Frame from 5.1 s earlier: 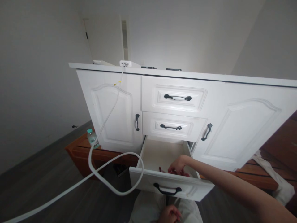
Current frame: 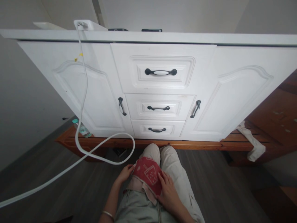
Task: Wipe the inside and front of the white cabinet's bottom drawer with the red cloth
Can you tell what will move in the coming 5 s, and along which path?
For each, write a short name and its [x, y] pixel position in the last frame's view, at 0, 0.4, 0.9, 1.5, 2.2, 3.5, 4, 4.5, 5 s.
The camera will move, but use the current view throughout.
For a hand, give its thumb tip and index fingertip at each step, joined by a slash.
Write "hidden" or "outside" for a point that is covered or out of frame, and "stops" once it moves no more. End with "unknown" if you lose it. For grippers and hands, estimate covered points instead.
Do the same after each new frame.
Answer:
red patterned cloth: [147, 176] [146, 172] [153, 168] [156, 169] [156, 168] [155, 175] [155, 174] [156, 172] [157, 169]
right hand: [160, 195]/[158, 174] [169, 177]/[164, 168] [179, 160]/[179, 155] [172, 174]/[172, 178] [171, 167]/[170, 155] [180, 191]/[173, 176] [174, 166]/[179, 165] [178, 160]/[179, 165] [178, 157]/[179, 160]

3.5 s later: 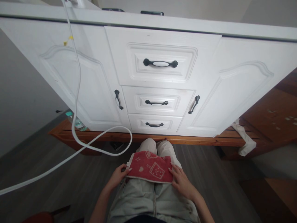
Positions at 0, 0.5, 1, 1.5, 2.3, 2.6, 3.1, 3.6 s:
red patterned cloth: [151, 168] [151, 167] [152, 165] [153, 163] [153, 161] [153, 162] [152, 162] [154, 159]
left hand: [132, 168]/[130, 171] [137, 154]/[137, 155] [135, 150]/[136, 151] [137, 150]/[136, 154] [136, 151]/[137, 155] [134, 152]/[134, 158] [139, 157]/[137, 160] [153, 160]/[150, 150]
right hand: [174, 183]/[168, 169] [170, 160]/[174, 159] [174, 154]/[175, 158] [174, 151]/[175, 154] [172, 150]/[173, 154] [172, 153]/[173, 157] [170, 161]/[173, 150] [159, 159]/[158, 145]

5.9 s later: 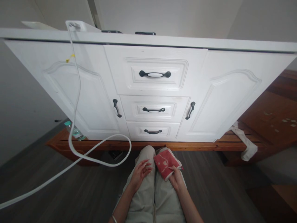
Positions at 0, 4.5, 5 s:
left hand: [147, 165]/[148, 161] [153, 183]/[157, 183] [152, 183]/[157, 182]

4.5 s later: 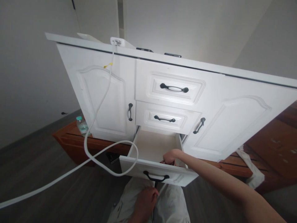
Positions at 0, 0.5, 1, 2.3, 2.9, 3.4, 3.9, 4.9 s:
red patterned cloth: hidden hidden [153, 160] hidden [176, 154] [127, 205] [141, 210] [144, 196]
white drawer with black handle: [156, 172] [156, 172] [156, 172] [156, 172] [156, 172] [156, 172] [158, 160] [160, 141]

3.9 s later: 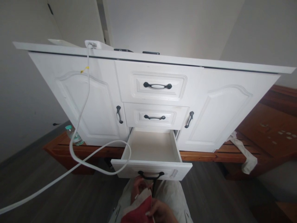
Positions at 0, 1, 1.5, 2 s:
red patterned cloth: [138, 209] [141, 196] [174, 155] [147, 132]
white drawer with black handle: [152, 159] [153, 140] stops
right hand: [148, 217]/[141, 210] [149, 192]/[142, 186] [175, 152]/[176, 152] [141, 136]/[142, 131]

